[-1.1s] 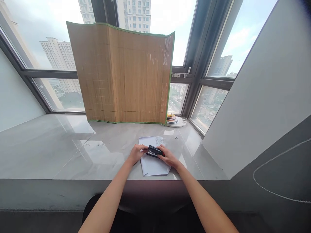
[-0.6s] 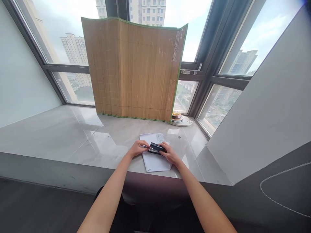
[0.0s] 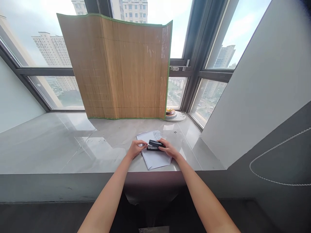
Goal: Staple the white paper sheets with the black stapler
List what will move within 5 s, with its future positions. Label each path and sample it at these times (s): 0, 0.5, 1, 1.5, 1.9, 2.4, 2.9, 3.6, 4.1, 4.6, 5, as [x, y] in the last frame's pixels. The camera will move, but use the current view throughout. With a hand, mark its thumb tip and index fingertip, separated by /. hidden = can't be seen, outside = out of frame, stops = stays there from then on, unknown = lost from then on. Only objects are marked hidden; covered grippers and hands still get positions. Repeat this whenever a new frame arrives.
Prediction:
black stapler: [155, 145] [157, 145] [158, 147] [166, 141] [174, 139] [172, 145] [169, 148] [168, 147] [165, 146] [163, 147] [160, 149]
left hand: [148, 146]/[148, 145] [148, 147]/[148, 147] [150, 151]/[147, 139] [144, 149]/[145, 144] [140, 148]/[144, 142] [138, 147]/[143, 142] [144, 148]/[145, 145] [144, 149]/[145, 146] [144, 149]/[145, 146] stops
right hand: [158, 147]/[155, 143] [159, 148]/[156, 144] [159, 148]/[156, 143] [165, 141]/[163, 136] [175, 138]/[173, 134] [173, 144]/[169, 139] [170, 148]/[163, 141] [167, 146]/[162, 141] [165, 147]/[161, 141] [164, 148]/[160, 139] [161, 151]/[157, 143]

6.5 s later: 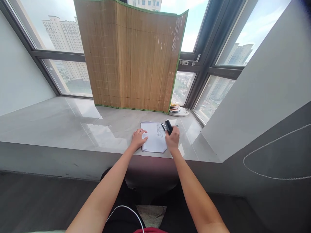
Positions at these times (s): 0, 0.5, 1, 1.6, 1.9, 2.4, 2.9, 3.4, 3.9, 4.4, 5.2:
black stapler: [167, 127] [158, 131] [172, 136] [172, 136] [172, 136] [172, 136] [172, 136] [153, 133] [153, 135] [153, 135] [134, 136]
white paper sheets: [154, 137] [159, 140] [175, 144] [168, 144] [140, 140] [131, 140] [154, 142] stops
left hand: [146, 136]/[147, 133] [141, 132]/[143, 131] [140, 131]/[142, 132] [114, 136]/[114, 132] [114, 136]/[115, 132] [114, 136]/[115, 132] [119, 134]/[121, 133] [144, 138]/[146, 135] [147, 140]/[144, 134] [147, 141]/[142, 129] [123, 129]/[132, 128]
right hand: [167, 130]/[169, 128] [160, 137]/[160, 133] [181, 130]/[183, 127] [166, 127]/[167, 123] [142, 124]/[145, 120] [132, 123]/[137, 118] [154, 126]/[158, 121] [153, 128]/[153, 129] [157, 135]/[155, 131] [163, 132]/[160, 130] [141, 139]/[135, 137]

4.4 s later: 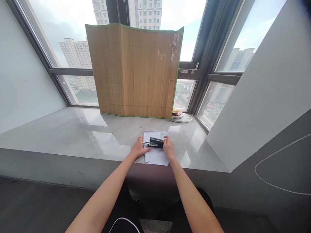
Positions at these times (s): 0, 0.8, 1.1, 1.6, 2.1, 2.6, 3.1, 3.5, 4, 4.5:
black stapler: [155, 142] [137, 143] [138, 143] [152, 142] [158, 144] stops
left hand: [150, 148]/[145, 137] [127, 137]/[136, 135] [130, 138]/[133, 136] [142, 140]/[143, 134] [141, 139]/[142, 135] [145, 141]/[147, 142] [141, 135]/[141, 135] [142, 130]/[143, 128] [138, 135]/[141, 136] [141, 140]/[143, 139]
right hand: [167, 139]/[163, 137] [145, 146]/[138, 144] [146, 146]/[141, 143] [152, 144]/[151, 137] [147, 140]/[142, 139] [176, 130]/[174, 130] [177, 139]/[175, 137] [178, 139]/[174, 137] [178, 139]/[175, 138] [172, 138]/[169, 138]

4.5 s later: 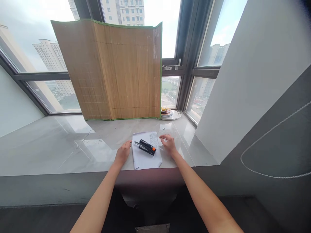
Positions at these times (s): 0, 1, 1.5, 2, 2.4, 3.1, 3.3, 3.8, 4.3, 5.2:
black stapler: [147, 147] [145, 149] [148, 146] [147, 148] [146, 149] [146, 149] [146, 148] [150, 147] [142, 150] [164, 146]
left hand: [129, 145]/[132, 143] [134, 148]/[136, 149] [135, 150]/[138, 150] [134, 148]/[136, 146] [133, 147]/[137, 147] [135, 148]/[137, 147] [135, 148]/[138, 147] [135, 149]/[137, 149] [135, 151]/[136, 148] [141, 156]/[143, 150]
right hand: [161, 139]/[159, 140] [147, 152]/[146, 146] [150, 148]/[149, 143] [149, 150]/[147, 145] [149, 151]/[147, 146] [149, 151]/[147, 146] [149, 151]/[147, 146] [151, 147]/[150, 143] [144, 151]/[142, 147] [167, 148]/[162, 143]

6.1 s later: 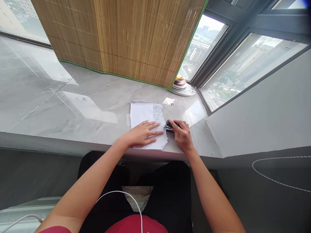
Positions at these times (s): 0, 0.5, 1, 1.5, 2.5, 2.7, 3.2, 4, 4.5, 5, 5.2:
black stapler: [173, 126] [170, 126] [163, 126] [162, 126] [162, 126] [162, 126] [161, 128] [175, 119] [151, 114] [167, 121] [167, 121]
white paper sheets: [148, 125] [147, 125] [148, 125] [147, 125] [147, 124] [147, 124] [147, 125] [148, 128] [155, 129] [169, 131] [166, 130]
left hand: [156, 140]/[163, 134] [156, 140]/[164, 133] [155, 142]/[161, 136] [156, 143]/[161, 137] [156, 142]/[162, 136] [156, 142]/[161, 136] [155, 142]/[161, 136] [132, 113]/[138, 115] [80, 109]/[77, 103] [69, 110]/[58, 109] [69, 110]/[59, 109]
right hand: [175, 128]/[168, 120] [173, 129]/[165, 122] [167, 129]/[159, 122] [167, 129]/[157, 122] [167, 129]/[157, 122] [167, 129]/[156, 123] [165, 130]/[155, 124] [173, 122]/[176, 117] [155, 120]/[154, 116] [183, 110]/[183, 106] [169, 107]/[171, 101]

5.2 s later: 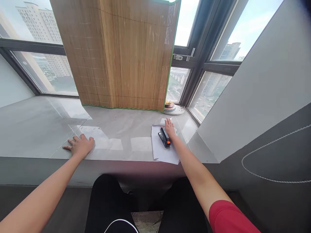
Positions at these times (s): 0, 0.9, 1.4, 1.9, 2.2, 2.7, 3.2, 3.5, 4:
black stapler: [164, 137] [164, 137] [164, 137] [164, 137] [144, 135] [146, 137] [145, 137] [146, 137] [133, 138]
white paper sheets: [165, 144] [114, 142] [139, 144] [146, 144] stops
left hand: [92, 137]/[84, 138] [90, 137]/[84, 137] [91, 137]/[85, 136] [135, 142]/[138, 136] [134, 141]/[137, 136] [132, 140]/[136, 135] [130, 140]/[133, 131] [128, 137]/[130, 130] [126, 135]/[128, 132]
right hand: [164, 125]/[166, 121] [114, 124]/[119, 118] [138, 126]/[143, 120] [149, 124]/[147, 123] [142, 139]/[144, 135] [150, 138]/[149, 132] [153, 139]/[153, 140] [148, 139]/[149, 134] [140, 140]/[132, 139]

